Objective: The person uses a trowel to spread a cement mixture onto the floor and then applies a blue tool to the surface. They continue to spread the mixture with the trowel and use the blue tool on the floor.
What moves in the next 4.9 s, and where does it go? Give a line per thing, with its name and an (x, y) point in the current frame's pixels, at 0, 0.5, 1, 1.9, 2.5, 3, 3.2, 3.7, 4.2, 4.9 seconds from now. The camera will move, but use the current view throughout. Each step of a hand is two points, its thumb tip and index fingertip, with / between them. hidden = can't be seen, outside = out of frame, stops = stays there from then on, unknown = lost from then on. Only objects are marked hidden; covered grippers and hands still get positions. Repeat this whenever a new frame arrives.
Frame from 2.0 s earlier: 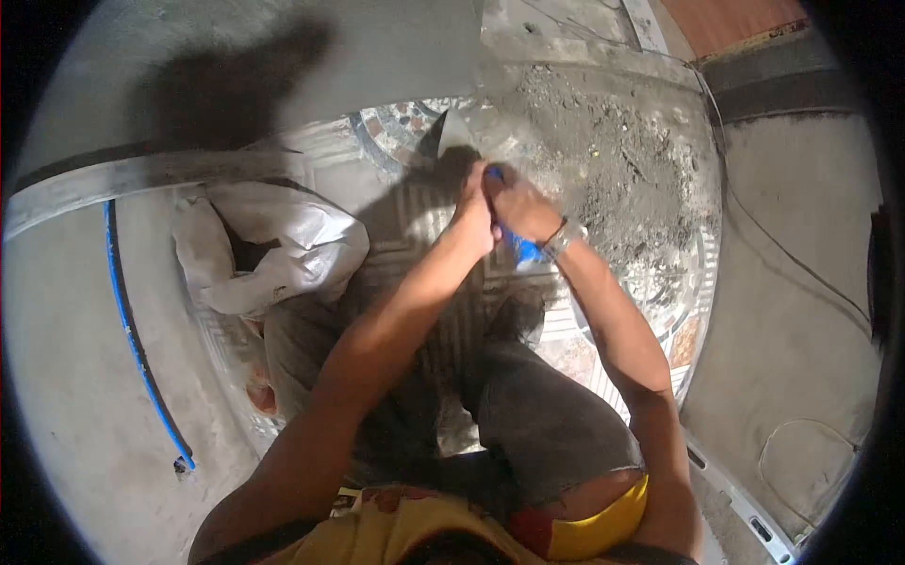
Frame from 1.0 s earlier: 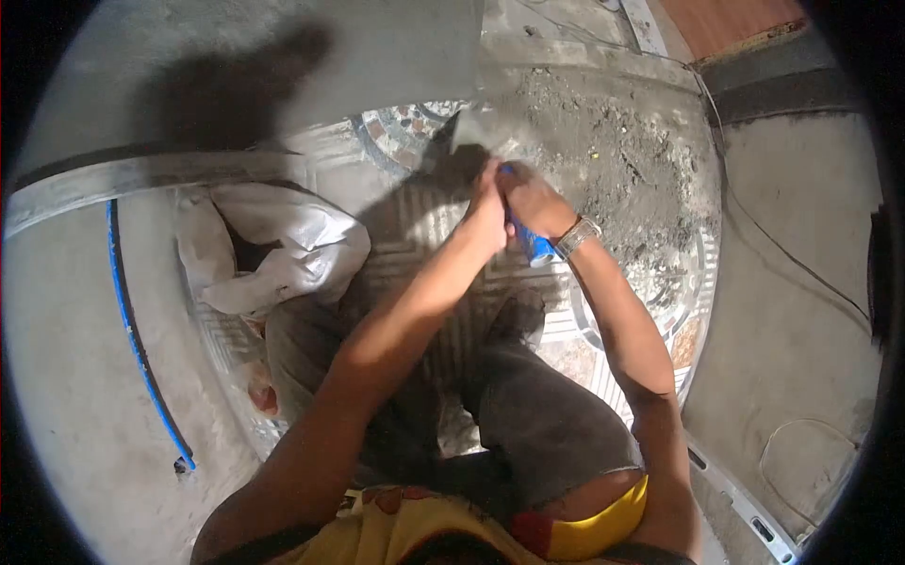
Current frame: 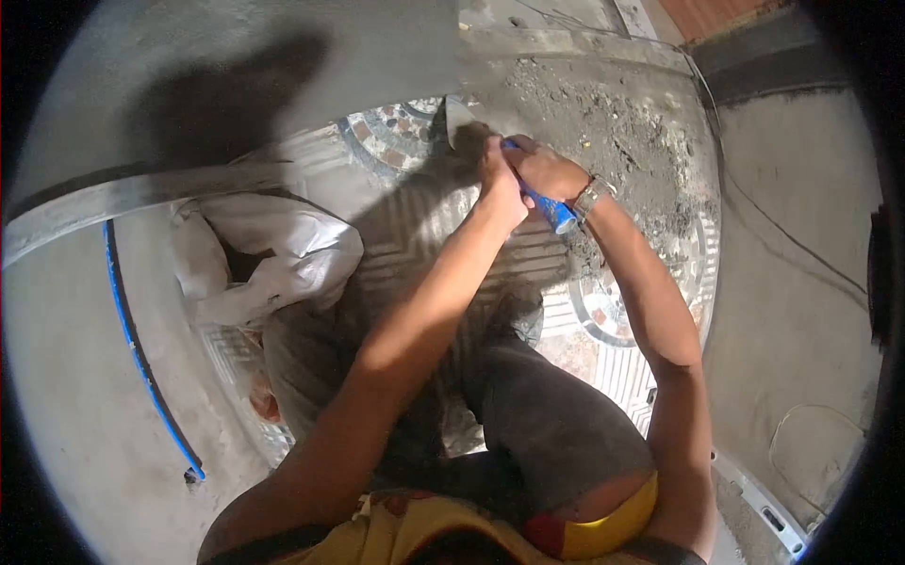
pointed trowel with blue handle: (484, 138) (478, 138) (474, 139) (468, 208) (464, 241) (465, 240) (455, 247) (435, 243) (451, 249) (452, 249)
left hand: (494, 135)/(518, 153) (488, 138)/(511, 154) (491, 141)/(512, 158) (485, 216)/(503, 238) (493, 249)/(498, 240) (482, 252)/(493, 254) (476, 247)/(490, 258) (457, 245)/(472, 255) (462, 244)/(476, 253) (470, 256)/(481, 268)
right hand: (514, 177)/(504, 158) (505, 173)/(500, 159) (505, 175)/(503, 164) (493, 243)/(494, 221) (490, 269)/(494, 244) (482, 271)/(486, 249) (476, 272)/(479, 255) (464, 272)/(464, 256) (468, 271)/(472, 252) (476, 280)/(475, 260)

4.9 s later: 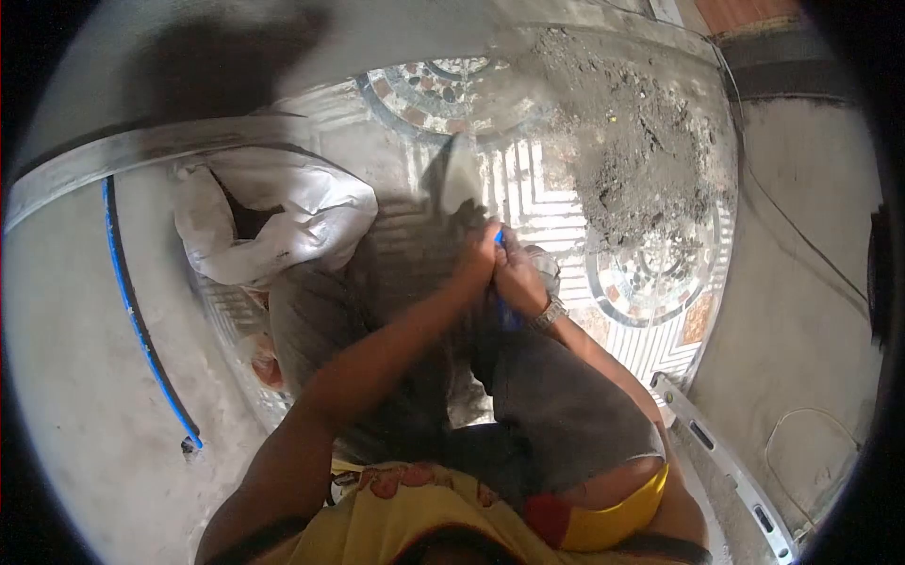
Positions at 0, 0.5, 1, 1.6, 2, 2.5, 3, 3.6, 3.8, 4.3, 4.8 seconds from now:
pointed trowel with blue handle: (474, 212) (467, 177) (475, 184) (460, 158) (445, 158) (434, 172) (442, 164) (455, 159) (460, 155) (469, 150) (486, 141)
left hand: (492, 220)/(502, 233) (484, 195)/(482, 203) (494, 201)/(493, 195) (474, 163)/(482, 191) (460, 157)/(467, 188) (452, 167)/(448, 187) (463, 156)/(460, 181) (476, 154)/(483, 183) (484, 152)/(491, 178) (487, 157)/(497, 185) (499, 152)/(507, 183)
right hand: (497, 245)/(496, 225) (482, 212)/(486, 192) (495, 219)/(497, 202) (476, 188)/(477, 182) (465, 179)/(464, 174) (452, 184)/(451, 176) (458, 191)/(458, 181) (475, 182)/(474, 178) (481, 181)/(482, 177) (492, 181)/(485, 191) (497, 179)/(490, 176)

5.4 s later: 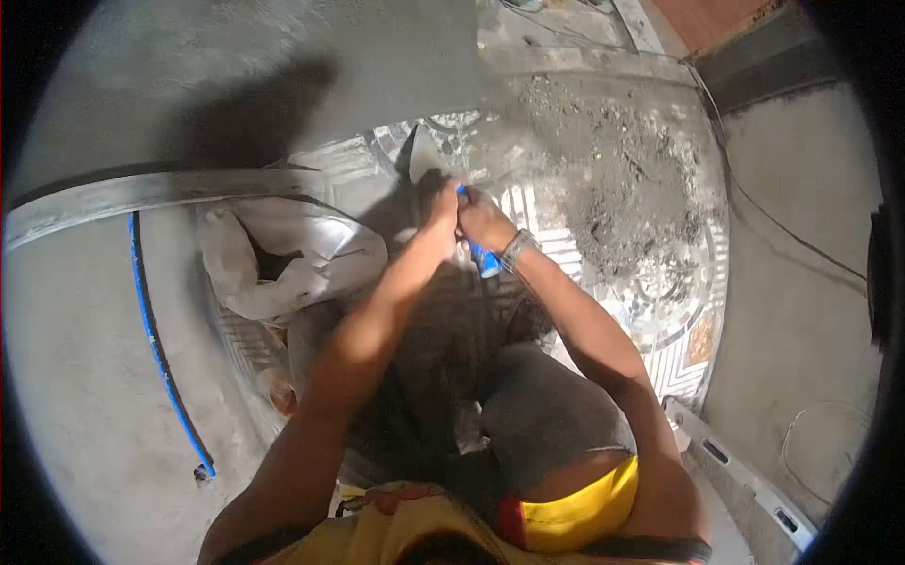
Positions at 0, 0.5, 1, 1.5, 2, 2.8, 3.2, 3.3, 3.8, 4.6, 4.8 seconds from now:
pointed trowel with blue handle: (440, 181) (440, 191) (439, 182) (440, 181) (523, 195) (530, 222) (472, 263) (467, 266) (467, 246) (426, 243) (472, 263)
left hand: (454, 181)/(462, 203) (457, 183)/(461, 207) (458, 180)/(464, 201) (456, 182)/(461, 204) (538, 200)/(541, 224) (546, 232)/(556, 245) (491, 274)/(517, 294) (477, 270)/(507, 290) (485, 255)/(506, 264) (453, 245)/(472, 256) (489, 261)/(499, 276)
right hand: (455, 205)/(455, 212) (457, 201)/(455, 209) (453, 203)/(455, 203) (455, 203)/(455, 213) (527, 225)/(528, 213) (550, 251)/(553, 244) (508, 283)/(511, 265) (498, 295)/(499, 274) (488, 283)/(488, 269) (467, 259)/(473, 261) (481, 278)/(479, 271)

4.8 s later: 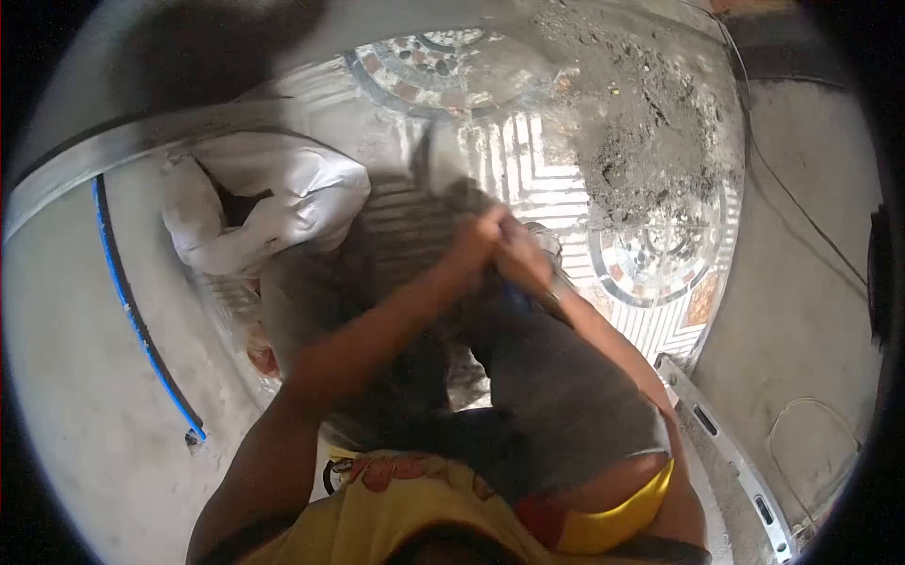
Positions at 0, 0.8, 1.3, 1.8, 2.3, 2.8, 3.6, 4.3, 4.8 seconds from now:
pointed trowel with blue handle: (470, 199) (483, 200) (446, 186) (489, 202) (542, 180) (522, 174) (399, 175) (429, 219) (424, 185)
left hand: (489, 198)/(500, 216) (502, 207)/(514, 227) (488, 193)/(501, 208) (511, 206)/(517, 223) (565, 196)/(567, 207) (544, 189)/(547, 202) (419, 155)/(445, 162) (455, 201)/(477, 215) (449, 212)/(458, 218)
right hand: (479, 218)/(477, 209) (502, 234)/(502, 219) (480, 228)/(481, 220) (503, 234)/(505, 216) (545, 218)/(546, 207) (535, 209)/(534, 204) (426, 173)/(433, 163) (459, 227)/(465, 200) (437, 240)/(445, 217)

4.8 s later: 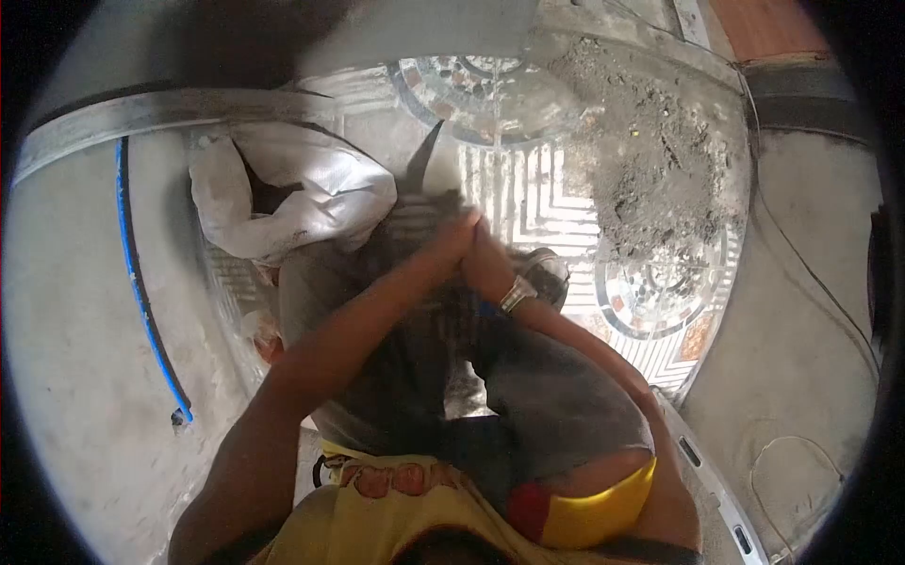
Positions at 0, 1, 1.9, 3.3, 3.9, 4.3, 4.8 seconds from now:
pointed trowel with blue handle: (451, 201) (459, 196) (475, 207) (508, 195) (582, 194) (616, 234) (601, 306)
left hand: (472, 229)/(478, 236) (479, 227)/(477, 226) (495, 230)/(495, 241) (523, 228)/(523, 225) (593, 209)/(590, 237) (513, 262)/(519, 265) (527, 269)/(527, 273)
right hand: (458, 253)/(467, 233) (469, 245)/(475, 223) (484, 256)/(494, 235) (512, 237)/(524, 225) (586, 227)/(585, 224) (625, 252)/(626, 251) (628, 303)/(627, 308)

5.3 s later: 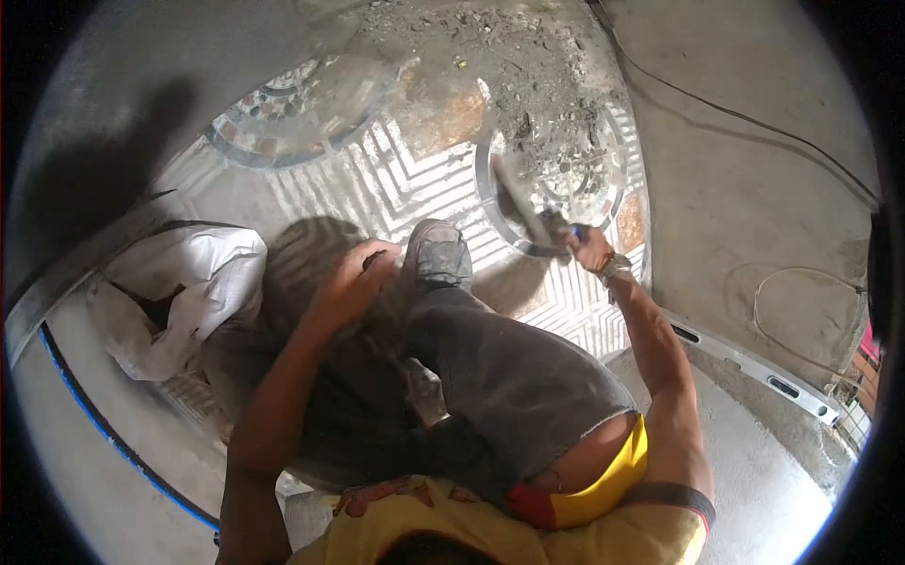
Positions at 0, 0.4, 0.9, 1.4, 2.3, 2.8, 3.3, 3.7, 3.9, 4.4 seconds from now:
pointed trowel with blue handle: (549, 236) (384, 249) (360, 158) (394, 101) (347, 84) (360, 67) (395, 45) (431, 70) (385, 96) (391, 97)
left hand: (392, 257)/(399, 255) (413, 306)/(403, 305) (404, 289)/(395, 290) (403, 288)/(393, 291) (394, 275)/(388, 272) (400, 276)/(395, 277) (395, 272)/(391, 270) (404, 277)/(395, 280) stops
right hand: (561, 234)/(558, 234) (420, 243)/(441, 241) (389, 156)/(405, 155) (421, 120)/(432, 126) (369, 79)/(375, 106) (386, 65)/(379, 65) (397, 49)/(422, 58) (434, 83)/(436, 82) (413, 108)/(419, 105) (432, 104)/(435, 105)

